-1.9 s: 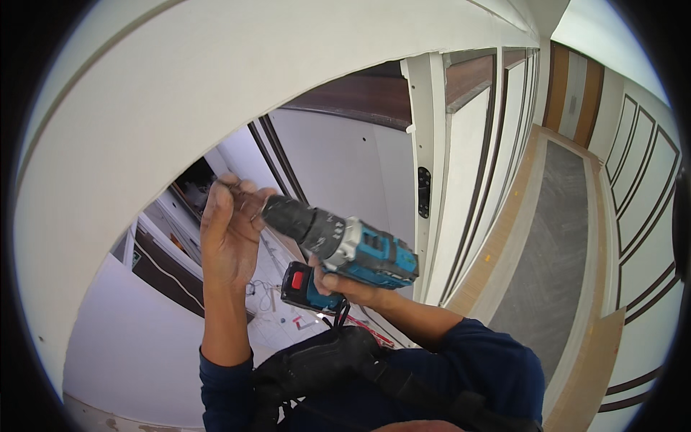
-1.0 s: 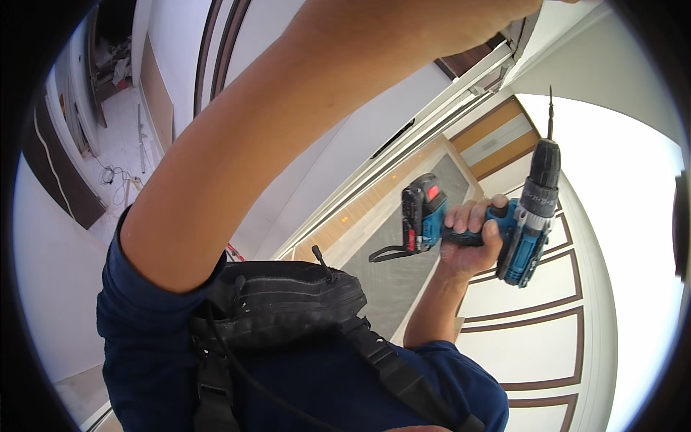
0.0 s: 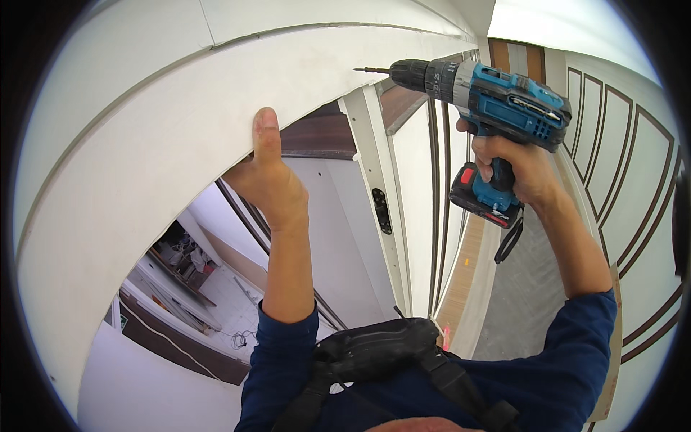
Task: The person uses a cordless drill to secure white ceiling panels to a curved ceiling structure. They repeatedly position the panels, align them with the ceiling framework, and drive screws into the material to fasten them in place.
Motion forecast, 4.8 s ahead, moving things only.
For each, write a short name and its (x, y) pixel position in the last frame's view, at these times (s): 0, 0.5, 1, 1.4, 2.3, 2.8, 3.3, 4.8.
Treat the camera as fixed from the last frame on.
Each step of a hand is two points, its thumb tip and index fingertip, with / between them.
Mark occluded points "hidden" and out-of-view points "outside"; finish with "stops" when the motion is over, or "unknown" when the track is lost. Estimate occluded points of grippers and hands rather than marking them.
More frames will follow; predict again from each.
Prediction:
short dark screw: (360, 69) (366, 85) (361, 79) (357, 80) (361, 80) stops
left hand: (272, 110)/(222, 109) (266, 129)/(225, 127) (257, 139)/(204, 134) (252, 140)/(210, 136) (264, 139)/(250, 126) (258, 138)/(255, 127) (268, 130)/(256, 123) (263, 137)/(248, 124)
right hand: (483, 148)/(464, 130) (487, 151)/(470, 133) (492, 142)/(473, 128) (493, 137)/(476, 127) (481, 136)/(475, 130) (482, 135)/(472, 122) (477, 133)/(470, 120) (478, 136)/(467, 112)

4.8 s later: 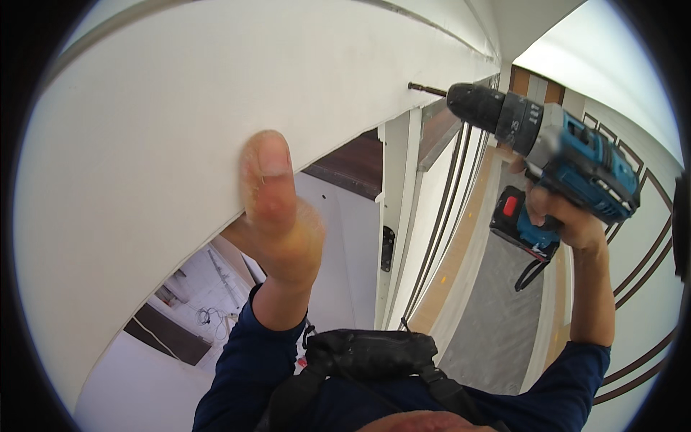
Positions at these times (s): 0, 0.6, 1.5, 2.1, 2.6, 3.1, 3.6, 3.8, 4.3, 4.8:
blue and black cordless drill: (567, 160) (571, 162) (569, 143) (560, 151) (544, 155) (548, 161) (548, 157) (550, 155) (558, 166) (581, 216)
short dark screw: (411, 85) (438, 83) hidden hidden (425, 100) (430, 99) (420, 100) (417, 95) (407, 90) (414, 94)
left hand: (267, 150)/(246, 121) (296, 142)/(295, 132) (332, 148)/(242, 123) (351, 128)/(274, 97) (304, 154)/(277, 135) (389, 189)/(398, 183) (423, 140)/(434, 140) (417, 115)/(432, 116) (413, 87)/(423, 86) (416, 91)/(431, 78)
right hand: (531, 199)/(522, 163) (549, 184)/(528, 156) (553, 151)/(534, 130) (549, 158)/(526, 154) (523, 172)/(517, 171) (522, 184)/(511, 171) (522, 182)/(516, 176) (523, 181)/(516, 174) (533, 189)/(521, 174) (560, 228)/(547, 208)

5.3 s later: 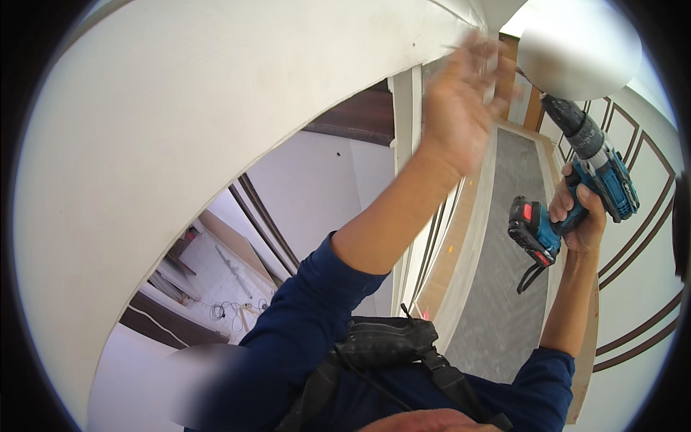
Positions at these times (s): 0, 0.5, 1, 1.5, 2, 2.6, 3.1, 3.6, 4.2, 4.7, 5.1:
blue and black cordless drill: (599, 175) (539, 215) (464, 259) (405, 236) (309, 248) (301, 254) (303, 256) (306, 256) (298, 261) (296, 262) (309, 266)
left hand: (451, 45)/(469, 34) (392, 253)/(394, 262) (290, 334)/(294, 337) (288, 356)/(288, 355) (264, 372)/(263, 366) (348, 401)/(349, 400) (360, 405)/(361, 406) (369, 385)/(369, 384) (358, 387)/(361, 387) (365, 389)/(366, 389) (355, 398)/(354, 402)
right hand: (580, 182)/(564, 164) (530, 228)/(513, 220) (445, 278)/(447, 278) (407, 255)/(402, 259) (317, 254)/(318, 259) (310, 262)/(317, 262) (312, 266)/(319, 262) (312, 263)/(324, 261) (305, 269)/(317, 265) (303, 269)/(315, 267) (315, 270)/(320, 274)

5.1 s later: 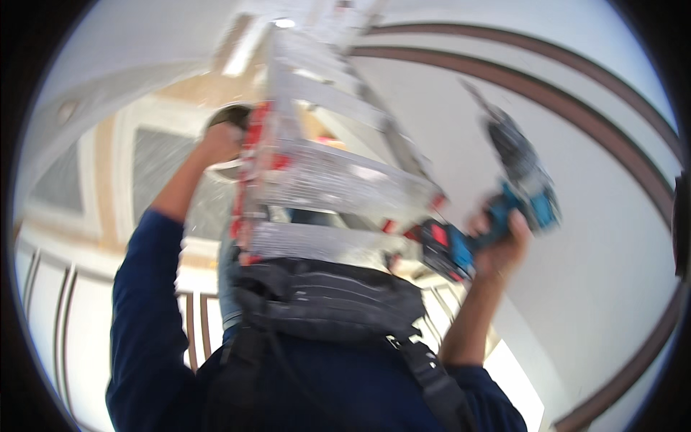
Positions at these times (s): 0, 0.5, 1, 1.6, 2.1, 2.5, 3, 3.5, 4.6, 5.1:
blue and black cordless drill: (524, 197) (525, 233) (512, 246) (528, 246) (552, 308) (541, 320) (509, 341) (447, 407) outside outside
long dark screw: hidden (183, 113) (385, 53) (572, 166) (643, 277) (656, 328) (625, 391) (547, 398) (550, 431) (551, 429)
left hand: (246, 149)/(238, 147) (192, 122)/(185, 117) (373, 79)/(369, 69) (582, 238)/(576, 232) (657, 297)/(656, 284) (654, 334)/(653, 321) (613, 395)/(616, 377) outside/(602, 416) unknown
right hand: (520, 219)/(501, 196) (521, 261)/(504, 221) (505, 260)/(500, 231) (521, 259)/(517, 231) (552, 319)/(572, 286) (537, 331)/(555, 304) (516, 344)/(530, 325) (448, 407)/(467, 389) outside/(486, 429) outside/(487, 428)

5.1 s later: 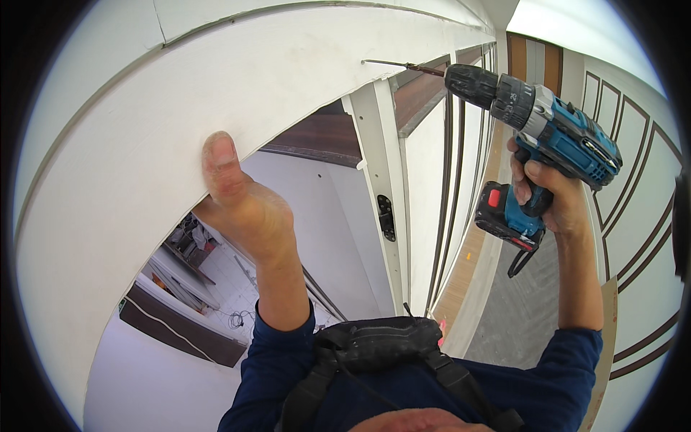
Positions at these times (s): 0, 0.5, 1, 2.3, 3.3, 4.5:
blue and black cordless drill: (559, 135) (557, 133) (547, 97) (556, 101) (559, 100) (547, 92)
long dark screw: (385, 63) (383, 65) (371, 63) (378, 61) (375, 57) (377, 55)
left hand: (222, 137)/(196, 128) (223, 140)/(201, 131) (223, 140)/(184, 127) (224, 143)/(231, 135) (215, 143)/(224, 138) (223, 144)/(206, 125)
right hand: (530, 168)/(515, 144) (530, 167)/(514, 143) (530, 140)/(509, 118) (524, 133)/(520, 122) (520, 134)/(516, 120) (512, 128)/(510, 119)

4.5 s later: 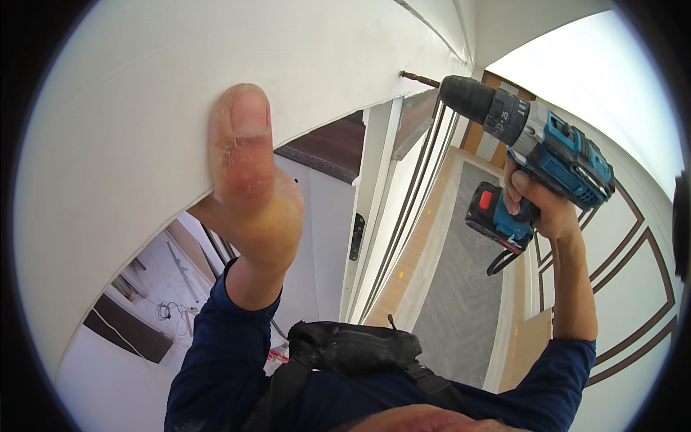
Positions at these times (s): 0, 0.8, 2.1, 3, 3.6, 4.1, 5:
blue and black cordless drill: (548, 153) (543, 151) (494, 172) (524, 138) (532, 149) (529, 149) (501, 213)
long dark screw: (404, 73) (399, 74) (387, 76) (392, 77) (389, 76) (392, 77) (384, 77)
left hand: (250, 118)/(223, 87) (239, 113)/(195, 81) (289, 144)/(244, 106) (290, 111)/(266, 92) (291, 124)/(275, 111) (289, 121)/(279, 108) (351, 222)/(360, 190)
right hand: (512, 177)/(506, 166) (510, 179)/(502, 159) (467, 195)/(466, 197) (504, 163)/(508, 160) (509, 163)/(519, 135) (495, 172)/(489, 156) (477, 222)/(471, 198)

